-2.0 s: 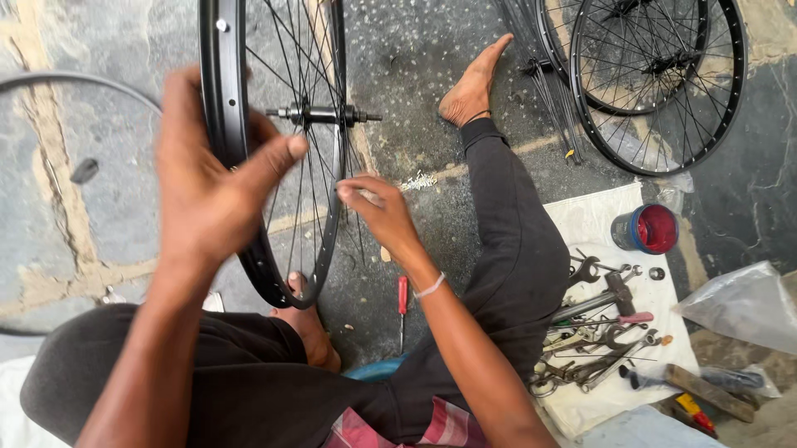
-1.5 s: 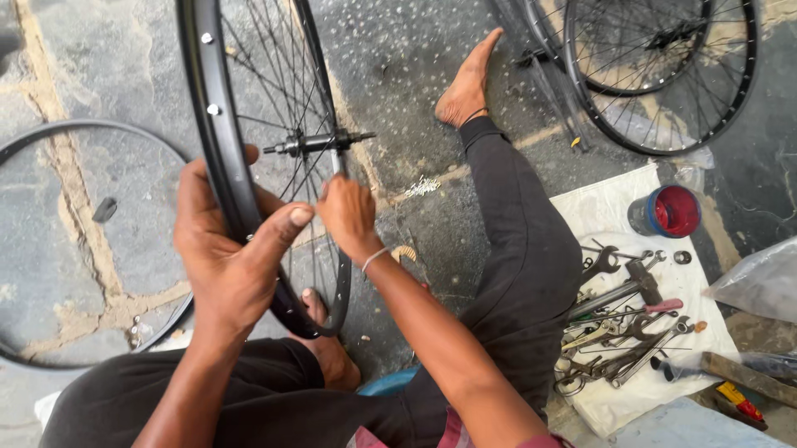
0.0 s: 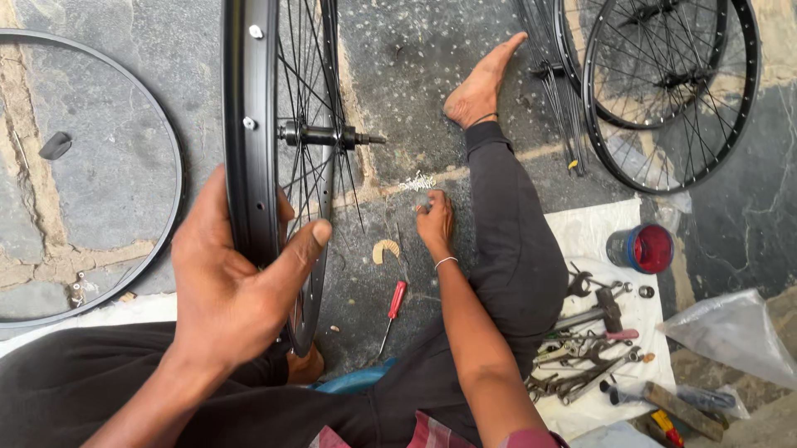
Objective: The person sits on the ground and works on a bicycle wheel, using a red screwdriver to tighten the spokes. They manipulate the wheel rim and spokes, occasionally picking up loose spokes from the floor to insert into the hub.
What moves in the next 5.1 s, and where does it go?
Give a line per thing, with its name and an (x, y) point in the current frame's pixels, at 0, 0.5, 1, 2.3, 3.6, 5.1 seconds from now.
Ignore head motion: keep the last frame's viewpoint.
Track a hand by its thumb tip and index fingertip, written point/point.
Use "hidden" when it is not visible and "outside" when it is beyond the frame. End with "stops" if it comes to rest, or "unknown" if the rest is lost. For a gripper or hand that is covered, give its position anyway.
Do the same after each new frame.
black spoked bicycle wheel: (293, 134) (281, 99) (281, 138) (304, 170) (356, 158) (256, 214)
small silver spoke nipple: hidden hidden (398, 97) hidden hidden (197, 321)
left hand: (321, 226)/(283, 211) (320, 222)/(287, 206) (358, 222)/(308, 206) (238, 201)/(249, 151) (253, 197)/(261, 158) (361, 218)/(370, 163)
right hand: (420, 204)/(430, 194) (418, 170)/(423, 170) (418, 96)/(405, 95) (289, 200)/(257, 178) (281, 184)/(242, 188) unknown

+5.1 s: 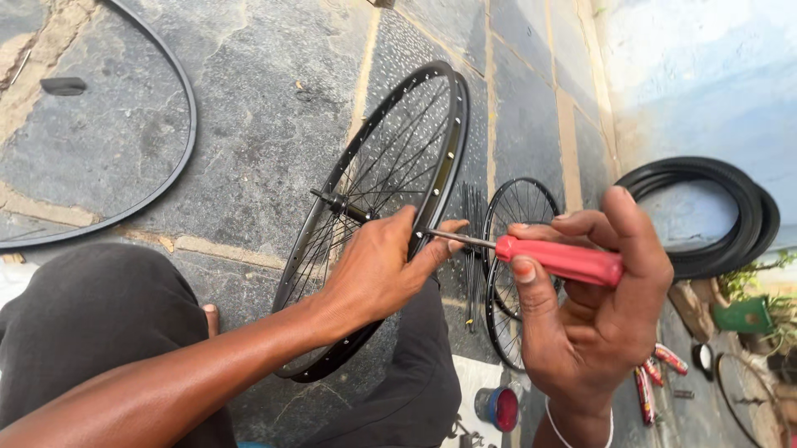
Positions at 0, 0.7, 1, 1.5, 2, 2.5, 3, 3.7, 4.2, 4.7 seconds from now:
black spoked bicycle wheel: (371, 219) (363, 225) (365, 226) (368, 232) (368, 229) (368, 226) (408, 209) (416, 189) (409, 187) (404, 201)
red-handled screwdriver: (523, 253) (511, 253) (492, 258) (490, 255) (493, 267) (491, 267) (543, 244) (314, 347) stops
small silver spoke nipple: (421, 234) (416, 245) (416, 247) (420, 258) (422, 255) (423, 251) (412, 211) (404, 181) (401, 184) (436, 201)
left hand: (453, 244)/(450, 227) (457, 250)/(420, 257) (457, 249)/(421, 258) (458, 260)/(437, 257) (454, 258)/(438, 255) (455, 256)/(432, 256) (417, 252)/(400, 181) (410, 243)/(393, 209) (412, 243)/(397, 221) (436, 253)/(416, 241)
right hand: (529, 254)/(627, 194) (522, 259)/(577, 195) (486, 259)/(571, 176) (479, 245)/(578, 147) (504, 278)/(577, 184) (495, 273)/(601, 179) (558, 227)/(603, 219) (364, 299)/(373, 291) (363, 289)/(364, 292) (451, 246)/(451, 227)

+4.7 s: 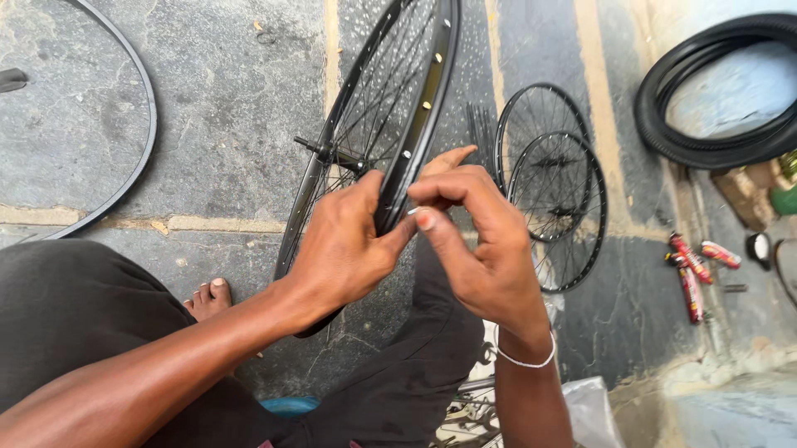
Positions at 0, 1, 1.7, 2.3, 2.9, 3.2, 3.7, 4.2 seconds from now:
black spoked bicycle wheel: (367, 162) (373, 167) (392, 175) (392, 176) (379, 154) (403, 168) (398, 170) (392, 166)
small silver spoke nipple: (407, 154) (366, 147) (346, 132) (347, 132) (322, 127) hidden hidden hidden
small silver spoke nipple: (413, 210) hidden hidden hidden hidden (386, 127) (379, 137) (372, 123)
left hand: (417, 218)/(391, 207) (362, 184)/(354, 155) (346, 164)/(338, 147) (353, 167)/(342, 154) (304, 157)/(285, 186) (382, 210)/(360, 175) (391, 233)/(371, 178) (389, 216)/(363, 167)
right hand: (424, 212)/(420, 189) (348, 204)/(337, 173) (329, 192)/(322, 164) (341, 179)/(316, 167) (369, 179)/(366, 168) (355, 220)/(334, 223) (328, 202)/(336, 205) (335, 222)/(328, 234)

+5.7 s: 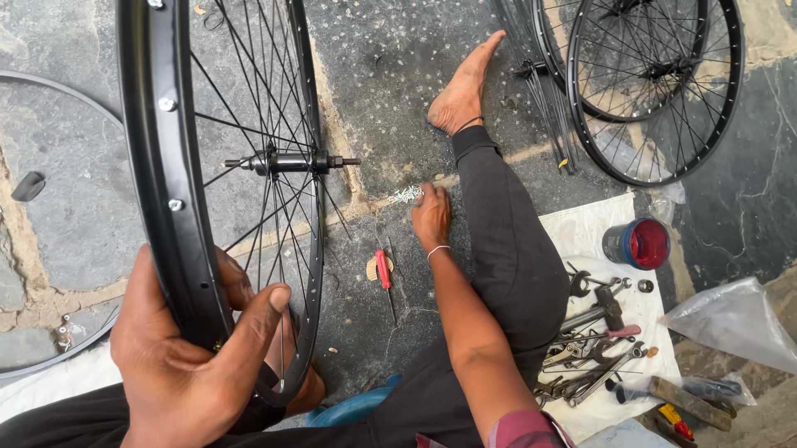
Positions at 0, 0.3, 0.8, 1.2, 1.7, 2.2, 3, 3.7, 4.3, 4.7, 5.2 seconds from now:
black spoked bicycle wheel: (243, 162) (238, 166) (204, 221) (182, 253) (196, 222) (238, 212) (270, 192) (270, 198) (268, 210) (267, 188) (239, 198)
small silver spoke nipple: (176, 204) (205, 193) (206, 188) (204, 190) (202, 192) (157, 194) (157, 180) (160, 182) (165, 181) hidden hidden
small silver spoke nipple: hidden hidden (319, 193) (263, 244) (149, 345) hidden hidden hidden hidden (193, 172) (195, 172)
left hand: (276, 291)/(230, 271) (293, 292)/(256, 256) (294, 288)/(256, 269) (272, 309)/(240, 280) (264, 289)/(255, 263) (139, 266)/(159, 207) (132, 259)/(160, 196) (139, 260)/(161, 196) (150, 262)/(151, 195) (275, 256)/(218, 220) (292, 289)/(241, 254)
right hand: (421, 201)/(424, 188) (420, 197)/(425, 195) (343, 201)/(332, 166) (195, 338)/(97, 287) (179, 327)/(139, 271) (206, 257)/(178, 240) (190, 227)/(164, 251) (197, 229)/(180, 248) (208, 244)/(182, 236) (283, 222)/(273, 197) (410, 195)/(416, 188)

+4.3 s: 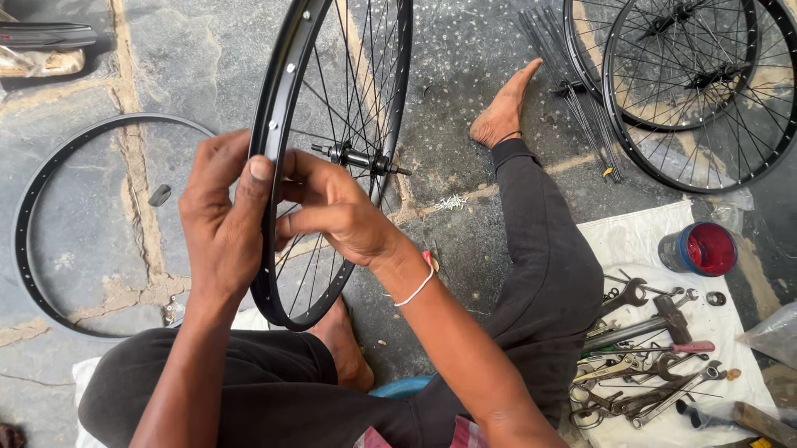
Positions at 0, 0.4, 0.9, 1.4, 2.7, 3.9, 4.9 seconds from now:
black spoked bicycle wheel: (336, 154) (337, 140) (318, 143) (317, 126) (288, 164) (342, 146) (332, 144)
small silver spoke nipple: hidden (291, 124) (292, 122) (296, 127) (308, 126) (263, 133) (261, 142)
left hand: (263, 160)/(265, 130) (337, 192)/(301, 164) (347, 212)/(314, 188) (352, 209)/(320, 174) (332, 197)/(335, 190) (251, 172)/(252, 143) (249, 175)/(263, 197)
right hand: (293, 180)/(275, 176) (344, 193)/(338, 172) (455, 202)/(462, 196) (467, 220)/(471, 219) (304, 186)/(305, 117) (276, 188)/(261, 180) (333, 169)/(332, 138)

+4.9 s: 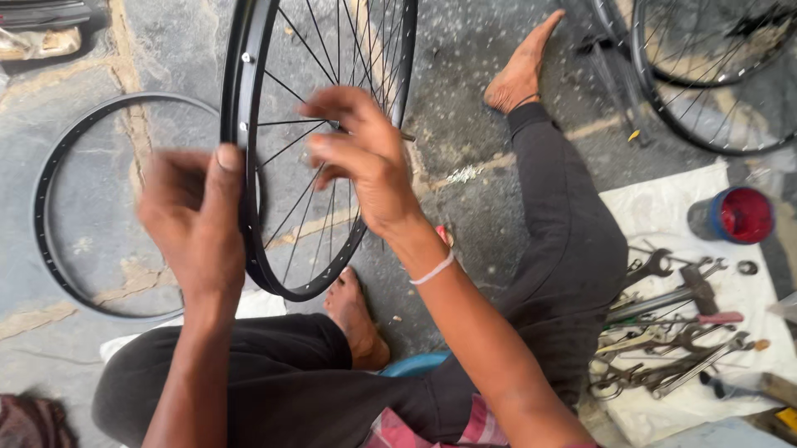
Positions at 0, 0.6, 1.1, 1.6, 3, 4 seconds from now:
black spoked bicycle wheel: (324, 124) (335, 139) (335, 131) (324, 131) (281, 135) (270, 157)
left hand: (232, 164)/(252, 187) (348, 195)/(307, 151) (349, 199)/(319, 156) (351, 195)/(313, 168) (339, 194)/(314, 181) (334, 203)/(301, 192)
right hand: (327, 152)/(325, 117) (389, 193)/(387, 198) (374, 165)/(386, 172) (386, 154)/(384, 132) (406, 96)/(395, 90) (281, 191)/(249, 128)

